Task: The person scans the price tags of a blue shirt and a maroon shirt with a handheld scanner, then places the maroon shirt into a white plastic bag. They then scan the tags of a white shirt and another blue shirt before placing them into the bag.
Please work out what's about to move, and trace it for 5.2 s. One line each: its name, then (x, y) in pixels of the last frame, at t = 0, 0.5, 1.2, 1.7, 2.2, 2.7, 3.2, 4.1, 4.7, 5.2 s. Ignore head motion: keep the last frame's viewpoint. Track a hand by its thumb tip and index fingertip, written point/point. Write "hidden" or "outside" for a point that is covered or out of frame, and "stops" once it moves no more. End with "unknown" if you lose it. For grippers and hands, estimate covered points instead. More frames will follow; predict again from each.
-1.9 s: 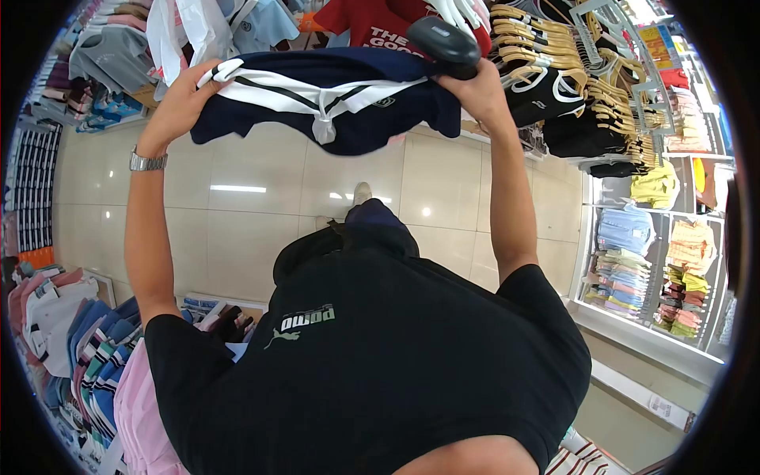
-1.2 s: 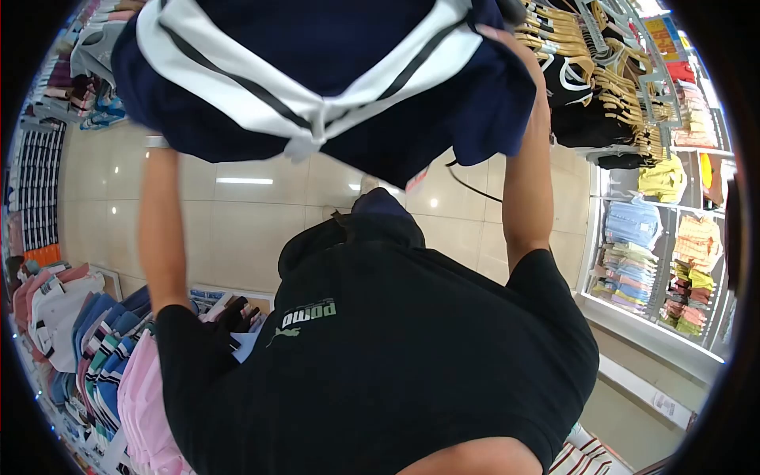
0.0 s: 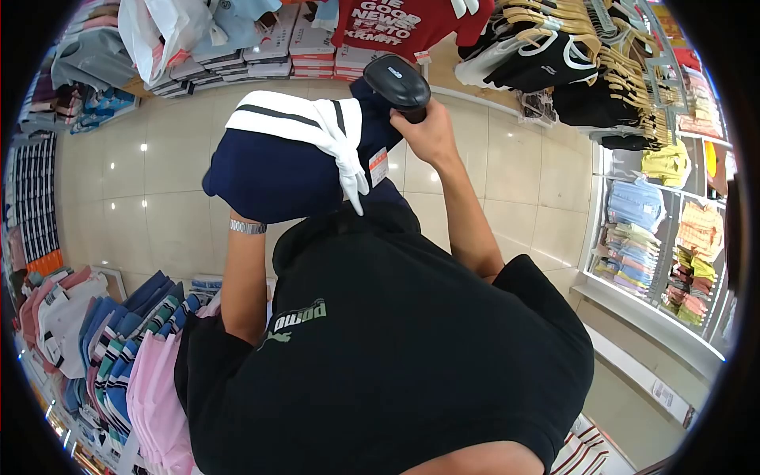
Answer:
navy blue shirt with white collar: (303, 152) (305, 146) (321, 154) (314, 142) (307, 146) (324, 153) (284, 147) (291, 144) (312, 144) (313, 149)
black handheld barcode scanner: (399, 88) (442, 85) (437, 88) (473, 85) (451, 90) (432, 103) (384, 141) (437, 74) (442, 75) (421, 86)
left hand: (311, 156)/(304, 125) (268, 155)/(283, 130) (222, 182)/(248, 162) (196, 162)/(213, 161) (204, 155)/(210, 140) (275, 184)/(269, 146) (250, 174)/(259, 140) (184, 148)/(200, 152) (202, 146)/(219, 143) (205, 202)/(225, 180)
right hand: (393, 116)/(400, 104) (424, 105)/(424, 84) (407, 107)/(418, 92) (440, 99)/(456, 86) (423, 119)/(433, 95) (414, 124)/(409, 98) (389, 171)/(362, 149) (416, 110)/(418, 79) (421, 112)/(425, 84) (401, 140)/(394, 88)

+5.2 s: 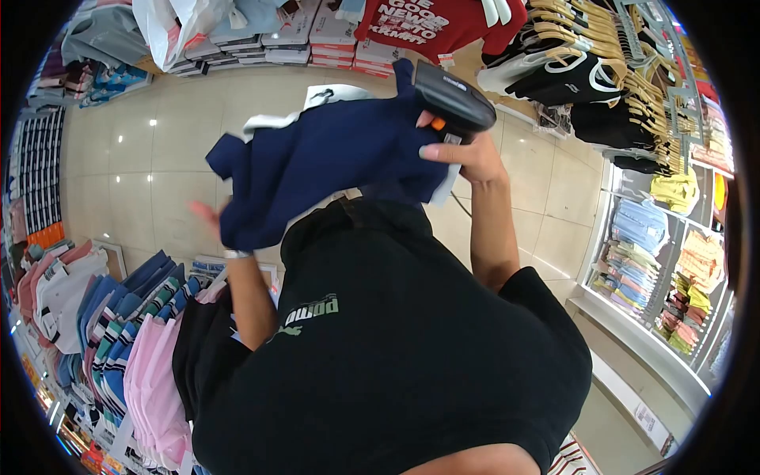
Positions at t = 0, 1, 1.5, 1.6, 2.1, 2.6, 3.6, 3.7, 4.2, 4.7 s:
navy blue shirt with white collar: (332, 154) (308, 134) (320, 155) (326, 149) (352, 150) (351, 150) (353, 139) (351, 136) (359, 49) (316, 64)
black handheld barcode scanner: (452, 104) (437, 130) (400, 98) (388, 102) (378, 102) (397, 101) (458, 91) (477, 78) (575, 16) (501, 53)
left hand: (216, 196)/(238, 174) (286, 135)/(292, 117) (316, 172)/(305, 128) (332, 156)/(318, 113) (344, 165)/(333, 133) (362, 171)/(346, 135) (281, 113)/(286, 124) (264, 107)/(266, 114) outside (209, 30)/(245, 23)
right hand: (426, 158)/(424, 103) (420, 156)/(415, 128) (380, 121)/(377, 107) (369, 132)/(368, 115) (360, 131)/(374, 112) (380, 132)/(383, 112) (441, 121)/(451, 106) (451, 115)/(461, 93) (531, 22)/(543, 9) outside

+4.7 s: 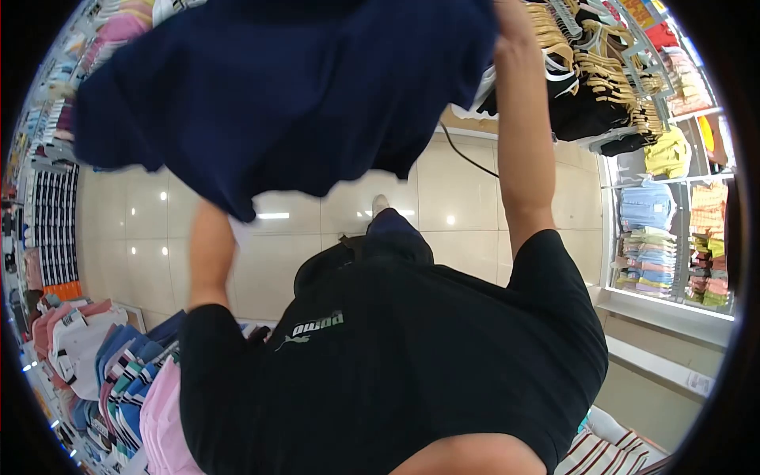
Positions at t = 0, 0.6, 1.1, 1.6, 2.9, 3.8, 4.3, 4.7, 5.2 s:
navy blue shirt with white collar: (297, 95) (328, 154) (331, 152) (293, 148) (302, 180) (283, 176) (271, 162) (284, 178) (282, 181)
black handheld barcode scanner: (437, 66) (404, 117) (440, 82) (415, 75) (346, 130) (351, 152) (332, 192) (328, 196) (327, 204)
left hand: (227, 78)/(249, 75) (335, 153)/(337, 152) (291, 166)/(299, 166) (315, 143)/(306, 134) (304, 187)/(311, 163) (273, 152)/(284, 156) (279, 151)/(280, 143) (284, 166)/(289, 159) (284, 168)/(287, 166)
right hand: outside (400, 111)/(393, 113) (425, 100)/(426, 90) (387, 93)/(397, 84) (322, 163)/(329, 143) (336, 177)/(345, 176) (327, 225)/(338, 215) (325, 229)/(335, 216) (329, 232)/(333, 215)

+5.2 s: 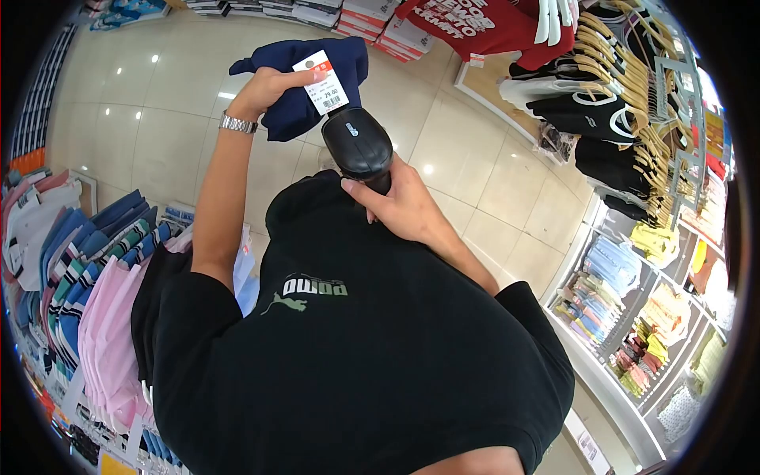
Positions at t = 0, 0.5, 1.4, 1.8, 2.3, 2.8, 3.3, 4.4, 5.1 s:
navy blue shirt with white collar: (303, 89) (301, 89) (304, 84) (360, 118) (398, 89) (413, 7) outside outside outside
black handheld barcode scanner: (359, 147) (364, 144) (391, 120) (418, 78) (417, 43) outside outside hidden hidden
left hand: (313, 77)/(316, 73) (314, 73)/(314, 75) (327, 97)/(327, 77) (382, 144)/(370, 132) (386, 103)/(391, 92) (416, 69)/(402, 48) outside outside outside
right hand: (350, 186)/(358, 161) (353, 183)/(362, 162) (369, 156)/(379, 150) (401, 91)/(401, 85) (415, 66)/(407, 53) outside outside unknown

